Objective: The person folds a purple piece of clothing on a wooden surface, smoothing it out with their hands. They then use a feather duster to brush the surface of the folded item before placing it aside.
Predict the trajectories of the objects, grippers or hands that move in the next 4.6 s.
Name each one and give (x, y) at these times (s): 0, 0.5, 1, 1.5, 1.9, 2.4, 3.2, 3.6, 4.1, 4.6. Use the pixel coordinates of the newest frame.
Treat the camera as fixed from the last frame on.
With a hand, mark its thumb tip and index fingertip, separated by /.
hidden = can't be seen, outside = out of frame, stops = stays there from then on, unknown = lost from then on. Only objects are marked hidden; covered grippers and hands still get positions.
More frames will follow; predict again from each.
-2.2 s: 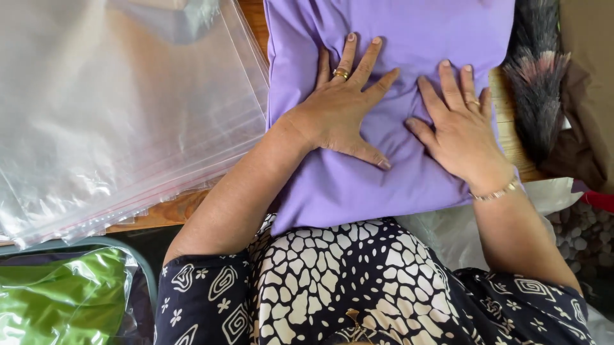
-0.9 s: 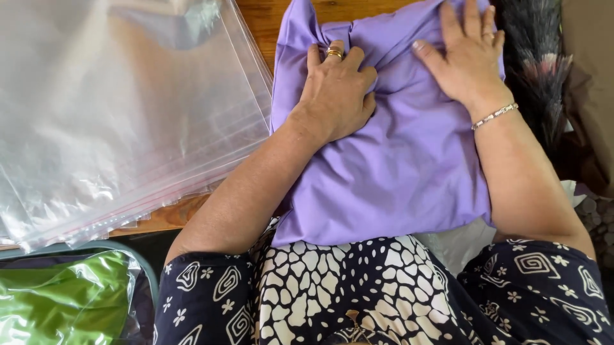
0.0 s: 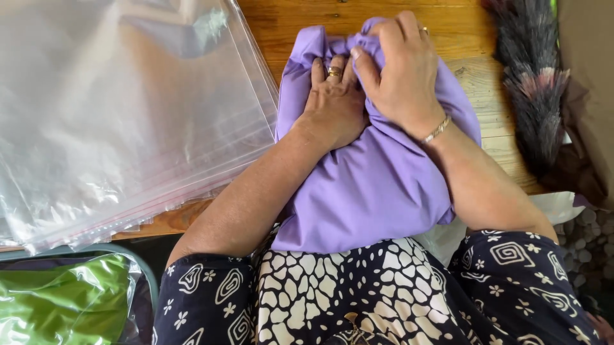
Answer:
purple cushion: (372, 136) (371, 134) (370, 121) (371, 120) (385, 124) (420, 101) (380, 118) (371, 130) (371, 128) (371, 121)
left hand: (369, 103)/(367, 68) (383, 106)/(382, 72) (371, 77)/(341, 14) (338, 58)/(340, 61) (349, 51)/(338, 54) (366, 70)/(358, 80) (383, 90)/(369, 35) (377, 102)/(370, 54) (380, 97)/(365, 45) (386, 98)/(374, 47)
right hand: (361, 48)/(376, 44) (360, 33)/(382, 32) (395, 10)/(423, 14) (431, 8)/(457, 9) (457, 122)/(466, 110) (463, 35)/outside (441, 51)/(490, 20) (384, 98)/(393, 100) (398, 63)/(412, 56) (417, 30)/outside

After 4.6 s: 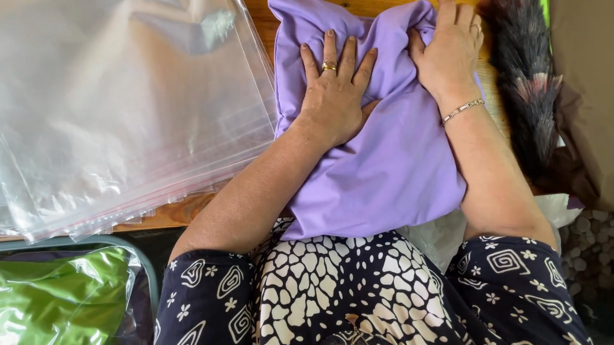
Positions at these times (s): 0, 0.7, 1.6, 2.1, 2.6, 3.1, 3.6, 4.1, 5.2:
purple cushion: (369, 121) (370, 119) (369, 124) (372, 117) (367, 125) (367, 126) (369, 125) (373, 127) (397, 124)
left hand: (385, 98)/(373, 49) (387, 99)/(373, 52) (385, 100)/(374, 51) (386, 80)/(362, 30) (380, 99)/(360, 44) (380, 100)/(355, 44) (379, 101)/(352, 27) (374, 90)/(359, 58) (388, 69)/(343, 70)
right hand: (415, 35)/outside (414, 21)/(425, 16) (374, 56)/(395, 33) (415, 37)/(456, 0) (376, 44)/(387, 28) (364, 74)/(386, 85) (377, 53)/(400, 43) (394, 29)/(412, 19) (390, 69)/(406, 16)

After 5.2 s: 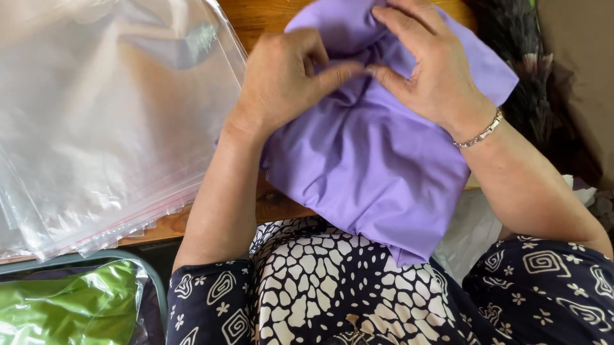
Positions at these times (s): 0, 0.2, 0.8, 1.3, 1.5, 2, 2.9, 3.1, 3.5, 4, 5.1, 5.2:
purple cushion: (379, 120) (364, 117) (365, 115) (366, 114) (368, 111) (370, 99) (375, 101) (367, 106) (364, 113) (365, 116) (352, 125) (356, 124)
left hand: (362, 67)/(319, 72) (349, 34)/(336, 19) (374, 92)/(362, 50) (378, 102)/(378, 47) (363, 88)/(348, 78) (387, 78)/(369, 41) (386, 112)/(371, 94) (384, 115)/(370, 93) (385, 113)/(366, 96) (387, 112)/(367, 95) (366, 127)/(365, 76) (381, 121)/(376, 74)
right hand: (368, 66)/(377, 12) (364, 127)/(373, 66) (395, 130)/(387, 87) (422, 84)/(448, 55) (440, 70)/(441, 59) (420, 64)/(442, 22) (419, 83)/(430, 65) (398, 106)/(410, 104) (399, 104)/(422, 121) (423, 119)/(419, 125) (372, 116)/(393, 124) (396, 84)/(408, 91)

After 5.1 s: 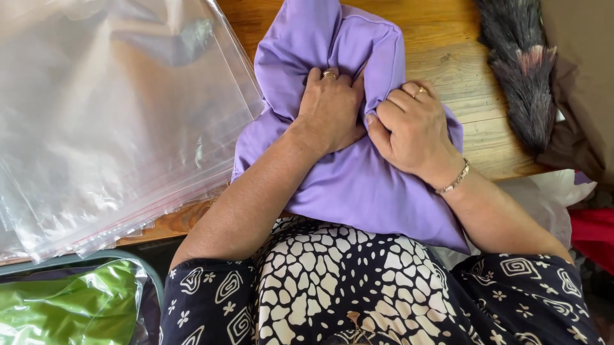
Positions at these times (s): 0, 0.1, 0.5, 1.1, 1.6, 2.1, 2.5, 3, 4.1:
purple cushion: (350, 123) (353, 122) (350, 123) (349, 116) (347, 113) (339, 110) (336, 103) (330, 100) (332, 102)
left hand: (364, 125)/(363, 73) (379, 119)/(374, 72) (371, 118)/(352, 101) (360, 85)/(339, 95) (377, 129)/(376, 73) unknown
right hand: (370, 114)/(391, 122) (394, 82)/(406, 88) (383, 88)/(378, 48) (410, 64)/(428, 69) (402, 74)/(416, 44) (401, 77)/(420, 39) (388, 71)/(396, 23) (382, 72)/(381, 40) (398, 59)/(406, 68)

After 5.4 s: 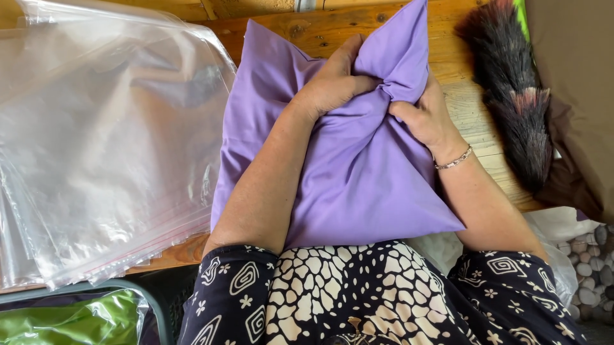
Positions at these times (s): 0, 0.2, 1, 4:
purple cushion: (334, 136) (332, 135) (330, 138) (387, 153)
left hand: (379, 82)/(381, 53) (380, 73)/(379, 48) (387, 75)/(383, 77) (333, 128)/(332, 91)
right hand: (392, 98)/(396, 76) (397, 90)/(400, 87) (405, 85)/(404, 84) unknown

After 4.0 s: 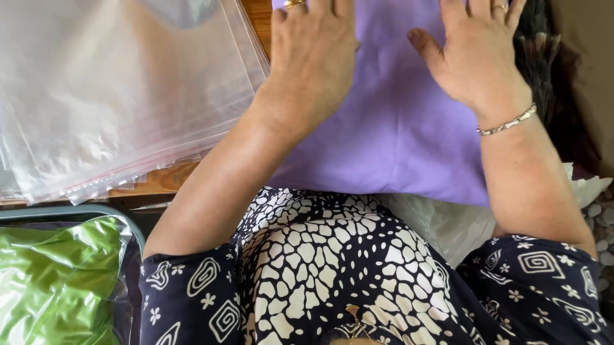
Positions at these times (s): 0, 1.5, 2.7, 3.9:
purple cushion: (389, 81) (358, 90) (357, 90) (356, 97)
left hand: (335, 51)/(337, 5) (386, 54)/(382, 12) (393, 58)/(394, 21) (347, 32)/(352, 32)

